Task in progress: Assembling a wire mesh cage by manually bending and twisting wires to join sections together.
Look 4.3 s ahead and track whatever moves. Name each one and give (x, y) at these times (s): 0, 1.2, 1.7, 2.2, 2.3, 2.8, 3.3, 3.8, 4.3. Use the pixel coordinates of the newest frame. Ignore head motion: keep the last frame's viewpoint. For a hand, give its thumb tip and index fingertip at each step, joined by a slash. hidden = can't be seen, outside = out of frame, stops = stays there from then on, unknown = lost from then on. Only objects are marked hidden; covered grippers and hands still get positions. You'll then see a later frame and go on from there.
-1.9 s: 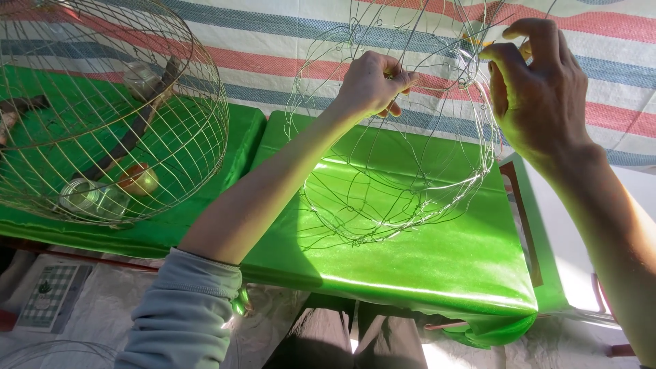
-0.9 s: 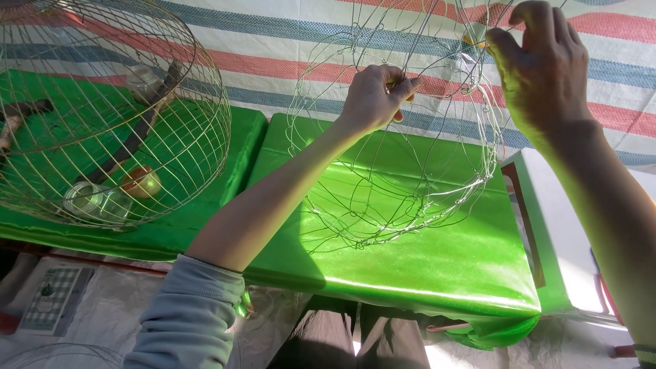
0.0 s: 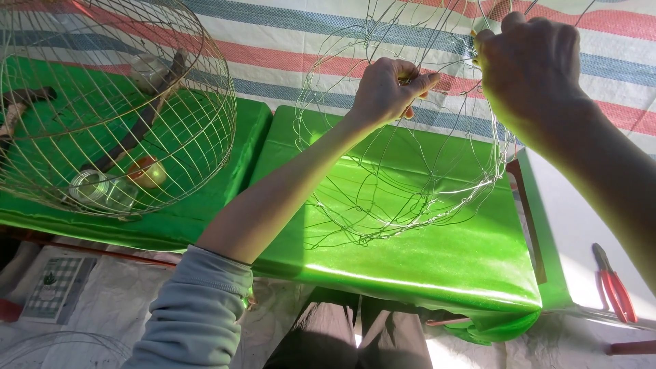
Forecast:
left hand: (436, 77)/(428, 89) (435, 72)/(425, 91) (430, 66)/(421, 88) (435, 71)/(428, 91) (435, 74)/(429, 94) (431, 67)/(423, 92) (432, 73)/(422, 92) (426, 66)/(414, 89) (427, 66)/(408, 91)
right hand: (489, 54)/(488, 46) (471, 71)/(460, 78) (460, 43)/(442, 45) (449, 37)/(439, 39) (450, 36)/(438, 43) (443, 77)/(446, 24) (441, 83)/(441, 84) (432, 115)/(435, 102) (417, 96)/(440, 83)

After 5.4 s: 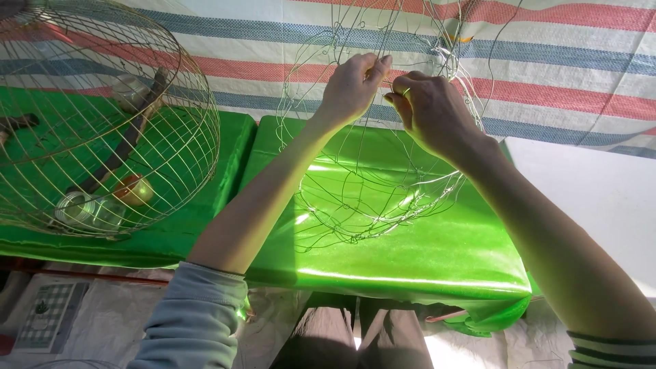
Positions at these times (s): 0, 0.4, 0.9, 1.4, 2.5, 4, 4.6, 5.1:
left hand: (390, 60)/(382, 75) (377, 128)/(370, 125) (382, 110)/(379, 116) (376, 96)/(375, 95) (394, 71)/(387, 87) (390, 67)/(397, 94) (390, 76)/(385, 90) (398, 76)/(388, 96)
right hand: (390, 97)/(392, 101) (401, 98)/(397, 104) (406, 106)/(405, 118) (400, 105)/(401, 116) (400, 61)/(404, 80) (424, 28)/(404, 42) (399, 74)/(401, 95) (397, 63)/(401, 104)

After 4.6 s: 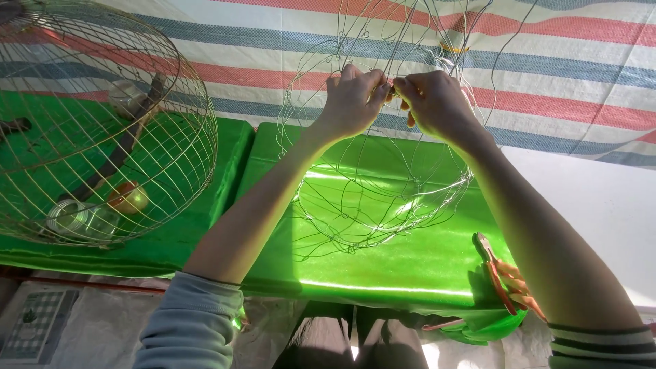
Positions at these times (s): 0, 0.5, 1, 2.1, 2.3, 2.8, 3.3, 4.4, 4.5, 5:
left hand: (390, 85)/(384, 99) (398, 85)/(388, 104) (398, 88)/(384, 103) (407, 93)/(385, 104) (407, 94)/(384, 107) (409, 96)/(382, 108) (390, 86)/(388, 102) (402, 71)/(383, 96) stops
right hand: (399, 83)/(401, 104) (397, 72)/(401, 113) (394, 71)/(399, 109) (401, 76)/(393, 76) (401, 77)/(395, 80) (406, 70)/(395, 73) (399, 103)/(397, 84) (375, 113)/(379, 98) (376, 114)/(378, 96) (379, 110)/(383, 105)

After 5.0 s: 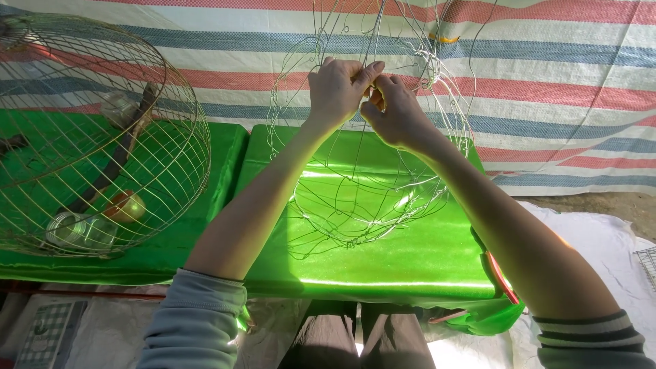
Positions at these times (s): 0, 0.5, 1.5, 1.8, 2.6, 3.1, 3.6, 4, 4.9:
left hand: (383, 63)/(364, 92) (379, 62)/(358, 92) (366, 61)/(359, 80) (369, 120)/(361, 118) (372, 114)/(383, 104) (373, 114)/(391, 109) (376, 111)/(389, 107) (366, 110)/(378, 104) (290, 104)/(263, 86)
right hand: (364, 106)/(368, 100) (358, 86)/(369, 97) (370, 71)/(368, 91) (368, 72)/(373, 81) (373, 66)/(376, 87) (369, 78)/(370, 92) (377, 76)/(375, 91) (374, 72)/(373, 87) (491, 90)/(511, 71)

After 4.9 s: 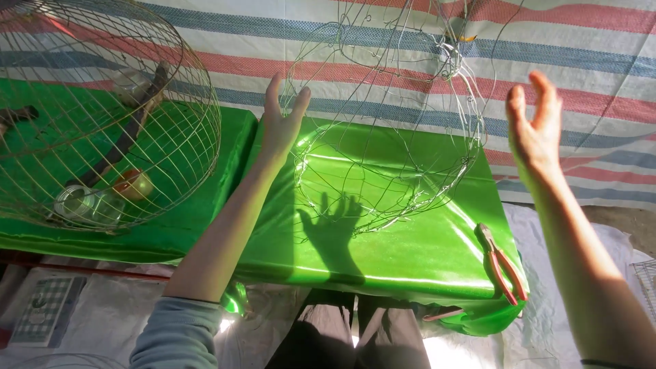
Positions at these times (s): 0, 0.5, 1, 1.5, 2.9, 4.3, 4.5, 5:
left hand: (308, 93)/(281, 73) (324, 61)/(299, 16) (321, 95)/(323, 36) (314, 105)/(324, 41) (317, 27)/(314, 13) (442, 86)/(446, 65) (437, 78)/(432, 79) (439, 69)/(439, 80)
right hand: (511, 91)/(531, 73) (475, 124)/(508, 102) (482, 115)/(496, 104) (484, 112)/(483, 103) (530, 100)/(527, 85) (484, 83)/(469, 70) (477, 86)/(459, 71) (475, 86)/(461, 73)

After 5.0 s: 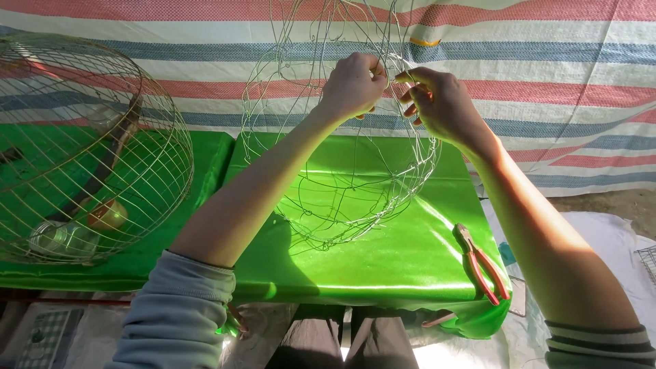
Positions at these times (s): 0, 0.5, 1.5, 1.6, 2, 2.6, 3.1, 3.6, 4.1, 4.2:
left hand: (380, 76)/(381, 87) (375, 77)/(378, 84) (360, 90)/(369, 87) (368, 88)/(372, 88) (386, 85)/(374, 92) (384, 86)/(374, 93) (384, 87)/(374, 94) (383, 82)/(370, 92) stops
right hand: (411, 91)/(398, 79) (420, 88)/(408, 68) (402, 146)/(400, 140) (406, 145)/(399, 138) (430, 137)/(412, 134) (419, 148)/(418, 146) (421, 151)/(424, 151) (418, 148)/(419, 138) (409, 146)/(416, 133) (416, 145)/(417, 134)

